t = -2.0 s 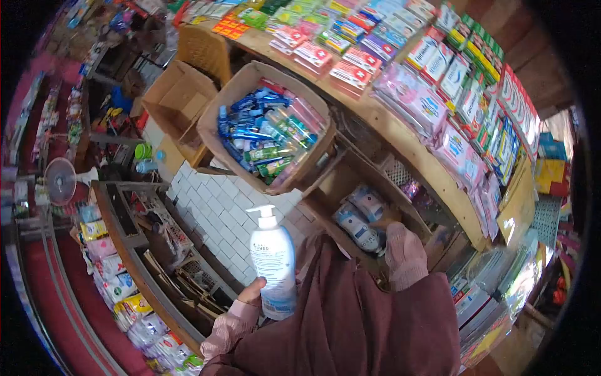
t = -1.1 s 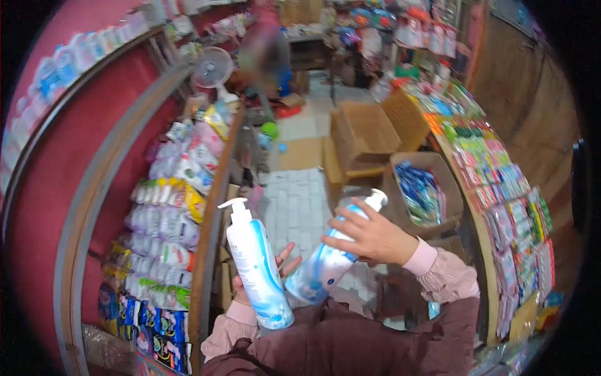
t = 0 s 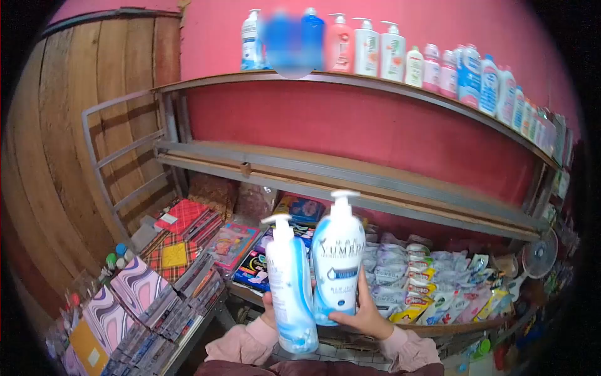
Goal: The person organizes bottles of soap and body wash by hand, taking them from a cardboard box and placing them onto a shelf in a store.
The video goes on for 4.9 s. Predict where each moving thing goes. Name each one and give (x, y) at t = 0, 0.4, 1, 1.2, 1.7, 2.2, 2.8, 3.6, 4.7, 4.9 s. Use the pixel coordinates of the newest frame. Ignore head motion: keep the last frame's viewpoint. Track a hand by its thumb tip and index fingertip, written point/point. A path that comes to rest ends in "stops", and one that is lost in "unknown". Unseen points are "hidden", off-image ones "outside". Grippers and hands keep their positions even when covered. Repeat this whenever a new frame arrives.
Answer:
white and blue Yumeda pump bottle: (290, 289) (224, 180) (151, 152) (149, 154) (154, 154) (156, 153) (160, 153) (161, 137) (208, 48) (211, 48)
white and blue Yumeda pump bottle: (338, 263) (263, 138) (218, 41) (221, 46) stops
left hand: (262, 294)/(300, 269) (200, 189)/(237, 169) (146, 163)/(157, 149) (143, 164)/(154, 151) (147, 162)/(158, 153) (149, 161)/(160, 153) (162, 161)/(170, 155) (166, 157)/(172, 149) (171, 153)/(157, 144) (172, 153)/(159, 143)
right hand: (329, 316)/(358, 260) (262, 185)/(290, 135) (214, 62)/(234, 33) (217, 64)/(237, 38) (217, 68)/(222, 42) (222, 67)/(228, 44) (166, 168)/(163, 137) (166, 148)/(168, 123) (199, 59)/(217, 40) (202, 59)/(218, 40)

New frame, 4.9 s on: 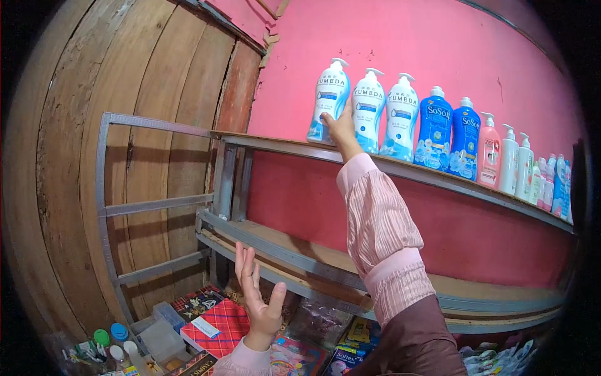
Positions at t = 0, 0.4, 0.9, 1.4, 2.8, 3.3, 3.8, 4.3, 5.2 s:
right hand: (321, 114)/(351, 96) (316, 136)/(317, 114) (318, 135)/(322, 118) (361, 145)/(367, 138) unknown

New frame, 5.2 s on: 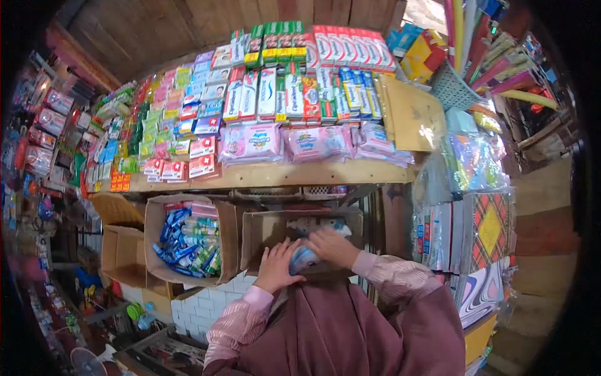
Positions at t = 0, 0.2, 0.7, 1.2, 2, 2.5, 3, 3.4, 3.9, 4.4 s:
white and blue Yumeda pump bottle: (305, 255) (302, 247) (232, 294) (250, 317) outside outside hidden hidden hidden hidden
white and blue Yumeda pump bottle: hidden hidden (314, 245) (314, 248) outside outside hidden hidden hidden hidden
left hand: (302, 274)/(296, 240) (301, 276)/(287, 242) (253, 303)/(240, 294) (268, 327)/(253, 315) outside outside unknown
right hand: (318, 250)/(310, 241) (314, 261)/(300, 256) (321, 229)/(322, 214) (327, 239)/(325, 221) outside outside unknown

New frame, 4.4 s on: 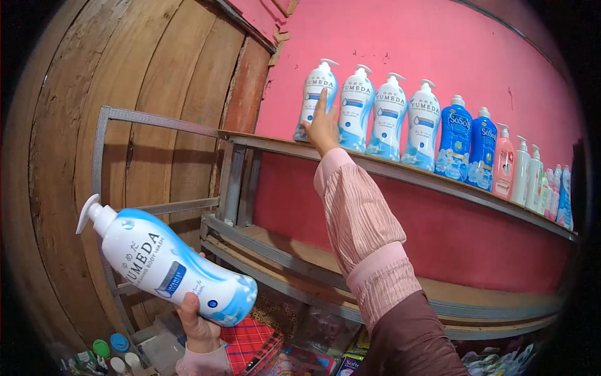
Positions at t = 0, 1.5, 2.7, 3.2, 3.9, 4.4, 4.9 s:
white and blue Yumeda pump bottle: (174, 266) (190, 264) (191, 261) (186, 263) (194, 261) (206, 259) (277, 90)
left hand: (190, 295)/(181, 254) (204, 291)/(199, 262) (202, 285)/(204, 262) (197, 285)/(199, 263) (210, 284)/(202, 262) (222, 279)/(213, 259) (202, 278)/(186, 249)
right hand: (301, 124)/(326, 90) (341, 137)/(348, 129) (307, 131)/(303, 128) (311, 131)/(307, 127) (340, 140)/(348, 132) (227, 296)/(214, 231) (262, 113)/(296, 81)

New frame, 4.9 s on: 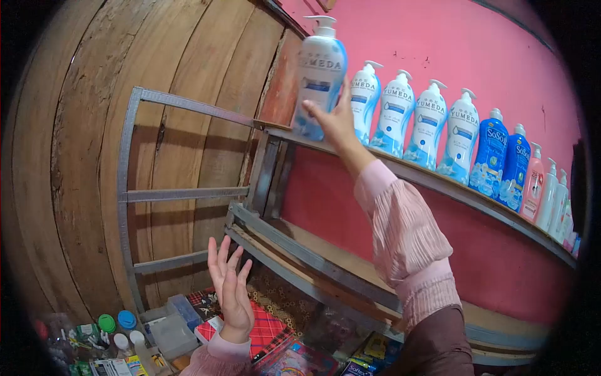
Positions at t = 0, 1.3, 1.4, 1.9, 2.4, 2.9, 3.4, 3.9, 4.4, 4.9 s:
white and blue Yumeda pump bottle: (318, 85) (329, 97) stops
left hand: (226, 271)/(211, 238) (221, 271)/(223, 240) (219, 271)/(222, 240) (224, 272)/(227, 241) (217, 273)/(224, 243) (225, 275)/(235, 246) (236, 278)/(247, 250) (313, 313)/(320, 285) (364, 367)/(373, 336) (344, 352)/(352, 318)
right hand: (303, 106)/(339, 77) (313, 125)/(314, 114) (313, 125)/(316, 115) (343, 126)/(352, 116) (347, 132)/(359, 125) (382, 145)/(395, 135) (399, 144)/(414, 139) (450, 189)/(460, 188) (458, 170)/(464, 166) (456, 165)/(463, 159)

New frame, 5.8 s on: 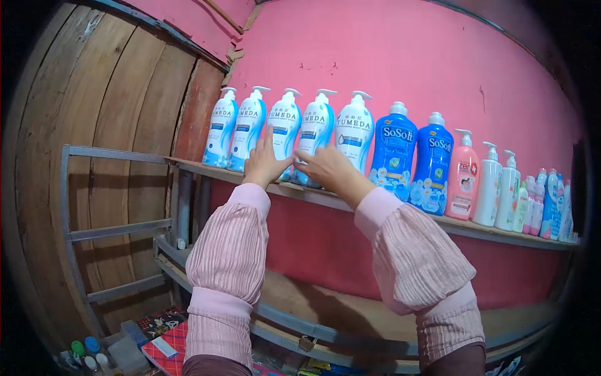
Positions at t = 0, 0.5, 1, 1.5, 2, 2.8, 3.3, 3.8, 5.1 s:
left hand: (291, 161)/(267, 126) (289, 164)/(266, 124) (285, 162)/(263, 125) (284, 162)/(262, 125) (273, 165)/(256, 135) outside unknown
right hand: (314, 170)/(301, 162) (307, 170)/(302, 166) (304, 171)/(296, 166) (302, 171)/(294, 165) (315, 176)/(301, 166) outside unknown

